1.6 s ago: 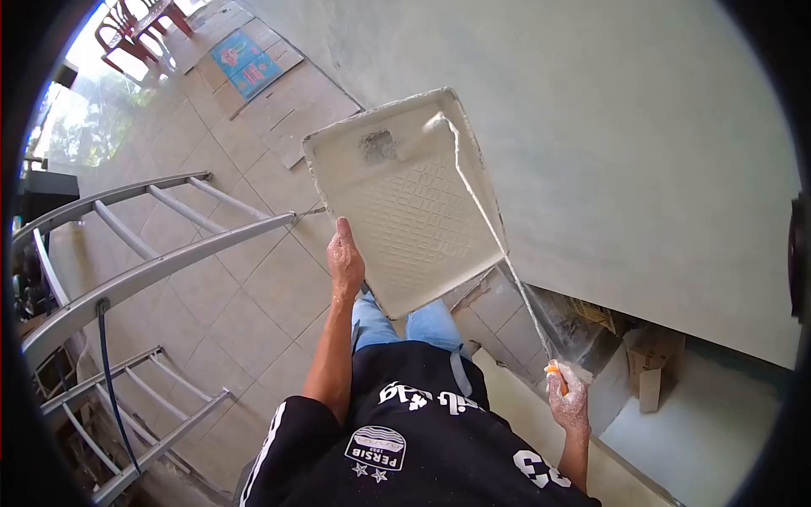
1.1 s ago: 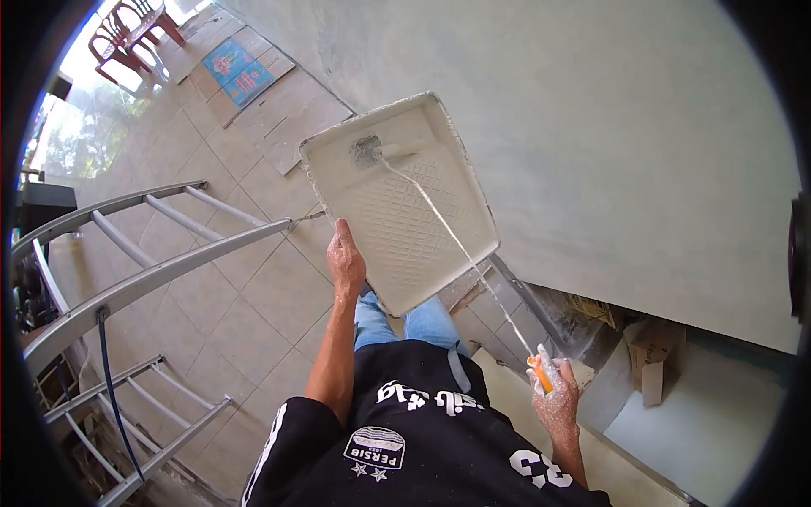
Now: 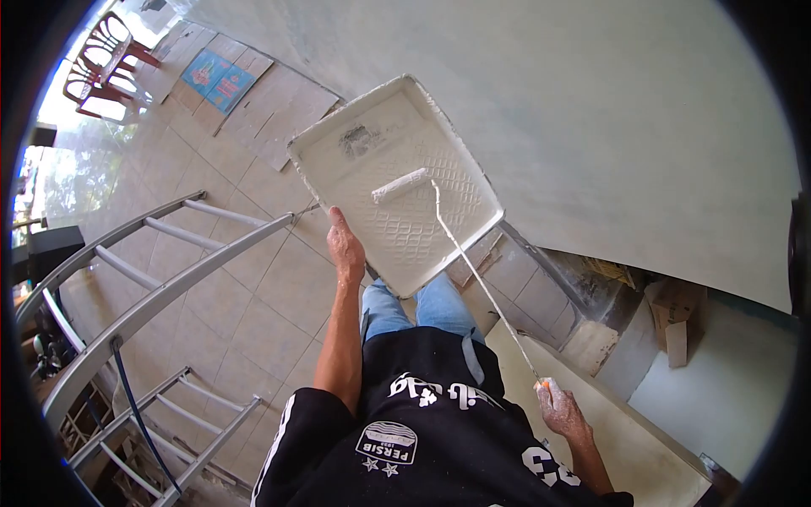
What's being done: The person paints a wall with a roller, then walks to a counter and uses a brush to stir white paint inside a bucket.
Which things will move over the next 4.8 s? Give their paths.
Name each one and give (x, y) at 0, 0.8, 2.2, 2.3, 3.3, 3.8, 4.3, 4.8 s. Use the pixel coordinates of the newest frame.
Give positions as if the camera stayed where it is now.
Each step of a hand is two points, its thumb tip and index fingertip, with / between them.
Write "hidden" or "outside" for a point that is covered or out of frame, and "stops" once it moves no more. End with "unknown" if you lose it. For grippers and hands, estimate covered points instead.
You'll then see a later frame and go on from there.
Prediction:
white paint tray: (397, 186) (396, 186) (353, 282) (356, 288) (350, 296) stops
paint roller with orange handle: (479, 279) (464, 277) (489, 240) (485, 234) (472, 206) (460, 195) (460, 202) (467, 208)
left hand: (335, 210)/(354, 212) (330, 211)/(357, 218) (320, 321)/(311, 318) (325, 325)/(321, 321) (316, 331)/(309, 337) stops
right hand: (544, 388)/(542, 388) (515, 376)/(523, 376) (493, 263)/(487, 276) (489, 252)/(483, 263) (491, 216)/(493, 220) (472, 198)/(469, 200) (478, 215)/(476, 218) (481, 217)/(479, 219)

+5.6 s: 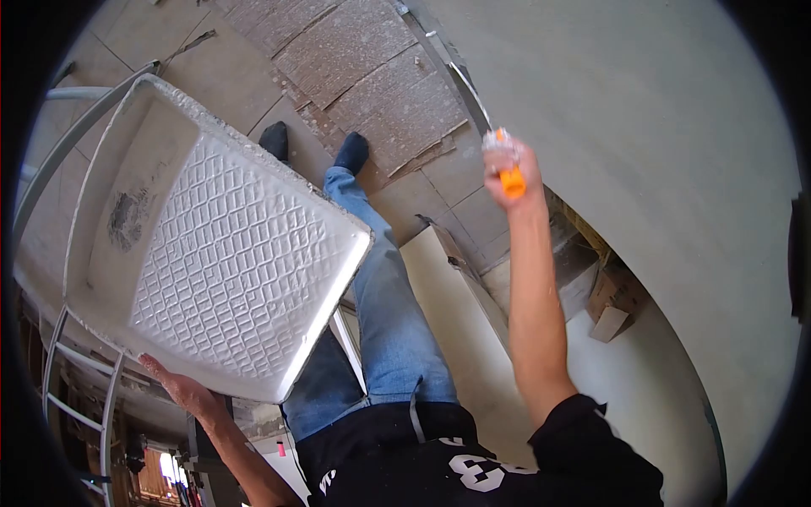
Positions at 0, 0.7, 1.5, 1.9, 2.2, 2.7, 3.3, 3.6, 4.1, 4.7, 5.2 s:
paint roller with orange handle: (475, 101) (485, 96) (487, 117) (490, 112) (514, 152) (493, 125) (482, 112) (476, 103) (489, 119) (510, 143) (458, 78)
right hand: (502, 133)/(509, 144) (511, 115)/(515, 121) (518, 145)/(517, 148) (525, 140)/(525, 142) (551, 202)/(551, 208) (525, 153)/(526, 161) (513, 139)/(510, 143) (496, 117)/(501, 124) (522, 140)/(524, 150) (546, 188)/(542, 191) (477, 87)/(486, 90)

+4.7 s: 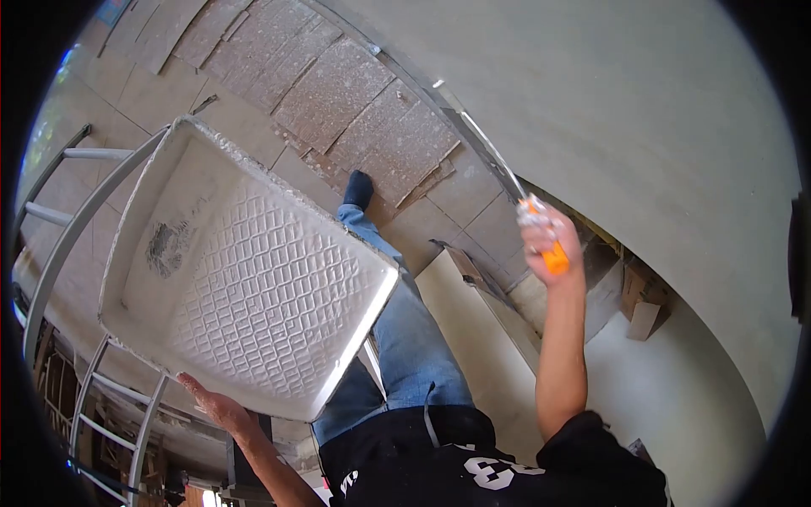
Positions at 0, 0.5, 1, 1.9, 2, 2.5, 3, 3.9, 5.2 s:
white paint tray: (241, 273) (238, 281) (238, 275) (230, 345) (231, 366) (245, 367) (264, 390) (270, 358) (255, 290)
paint roller with orange handle: (503, 167) (453, 113) (482, 165) (377, 491) (400, 492) (430, 484) (445, 498) (423, 467) (464, 196)
left hand: (181, 379)/(183, 361) (180, 384)/(176, 377) (183, 378)/(193, 351) (192, 430)/(191, 377) (197, 449)/(189, 393) (198, 447)/(198, 393) (205, 460)/(207, 400) (206, 430)/(218, 378) (196, 379)/(193, 364)
right hand: (539, 202)/(535, 205) (470, 119)/(478, 121) (504, 209)/(500, 220) (474, 494)/(476, 472) (487, 492)/(490, 471) (498, 491)/(499, 472) (498, 506)/(502, 485) (491, 494)/(487, 482) (462, 224)/(449, 242)

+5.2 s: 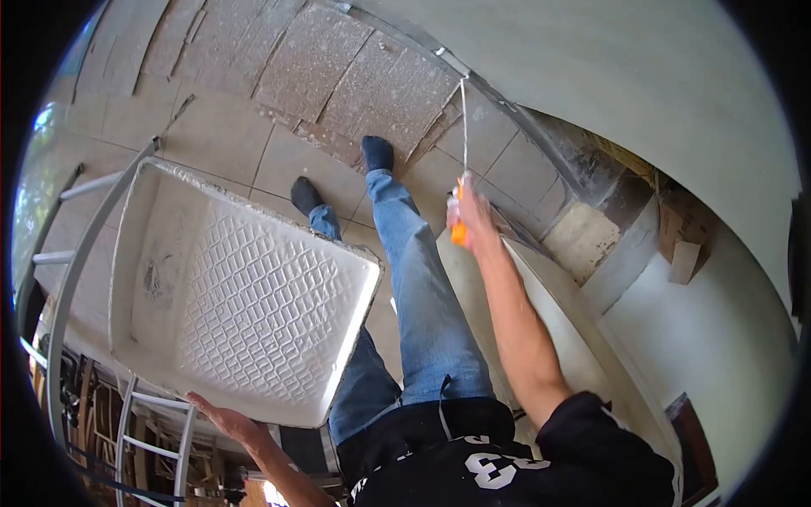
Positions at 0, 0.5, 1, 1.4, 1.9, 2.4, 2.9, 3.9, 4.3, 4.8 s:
paint roller with orange handle: (465, 139) (472, 150) (457, 122) (455, 110) (468, 143) (446, 118) (437, 99) (411, 71) (424, 66) (445, 123)
left hand: (190, 398)/(195, 380) (196, 403)/(200, 389) (196, 402)/(198, 392) (195, 404)/(198, 393) (195, 400)/(199, 388) (195, 399)/(195, 388) (194, 401)/(197, 395) stops
right hand: (469, 173)/(457, 198) (481, 185)/(468, 209) (474, 146)/(462, 166) (469, 129)/(459, 146) (485, 183)/(471, 203) (461, 147)/(451, 171) (455, 114)/(448, 135) (418, 84)/(417, 83) (470, 70)/(475, 76) (473, 180)/(462, 194)

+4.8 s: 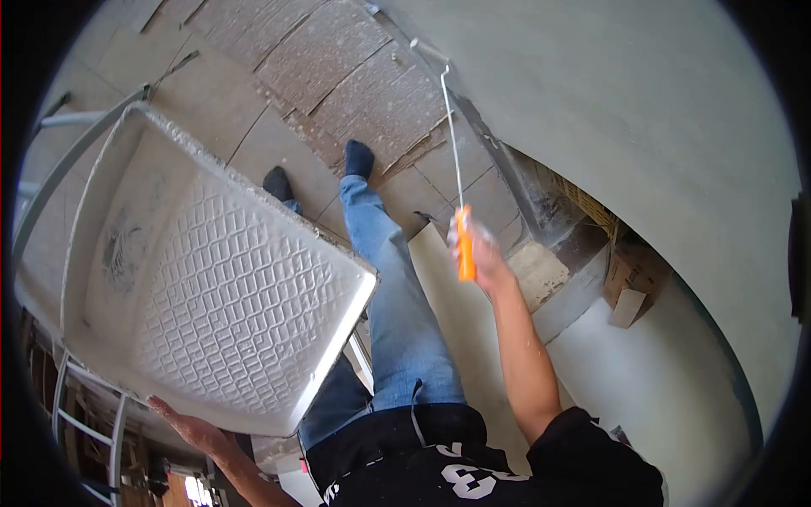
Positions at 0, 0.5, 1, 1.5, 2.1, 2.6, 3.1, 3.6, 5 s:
white paint tray: (207, 275) (212, 274) (217, 274) (213, 275) (213, 280) (238, 260) (214, 321) (237, 449) (193, 277)
paint roller with orange handle: (455, 152) (471, 169) (470, 191) (469, 181) (459, 148) (532, 270) (409, 378) (369, 453) (488, 214)
left hand: (152, 403)/(149, 392) (144, 398)/(145, 381) (143, 392)/(144, 375) (143, 396)/(145, 380) (143, 395)/(143, 380) (157, 364)/(174, 325) (144, 397)/(179, 347) (140, 463)/(180, 426) (135, 381)/(138, 345)
right hand: (470, 212)/(454, 223) (474, 192)/(459, 205) (468, 227)/(451, 239) (471, 216)/(454, 227) (460, 162)/(450, 171) (524, 355)/(499, 365) (472, 487)/(467, 476) outside/(440, 499) (477, 241)/(461, 256)

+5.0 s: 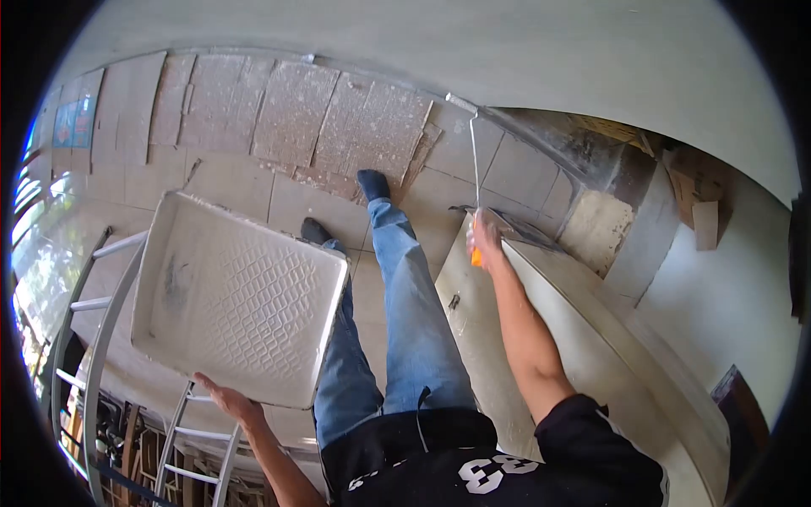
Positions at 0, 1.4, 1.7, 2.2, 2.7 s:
white paint tray: (238, 302) (258, 292) (258, 293) (256, 292) (250, 289)
paint roller with orange handle: (476, 177) (452, 160) (446, 150) (467, 159) (452, 150)
right hand: (478, 207)/(470, 226) (463, 185)/(456, 201) (452, 164)/(446, 179) (484, 183)/(474, 196) (465, 174)/(457, 188)

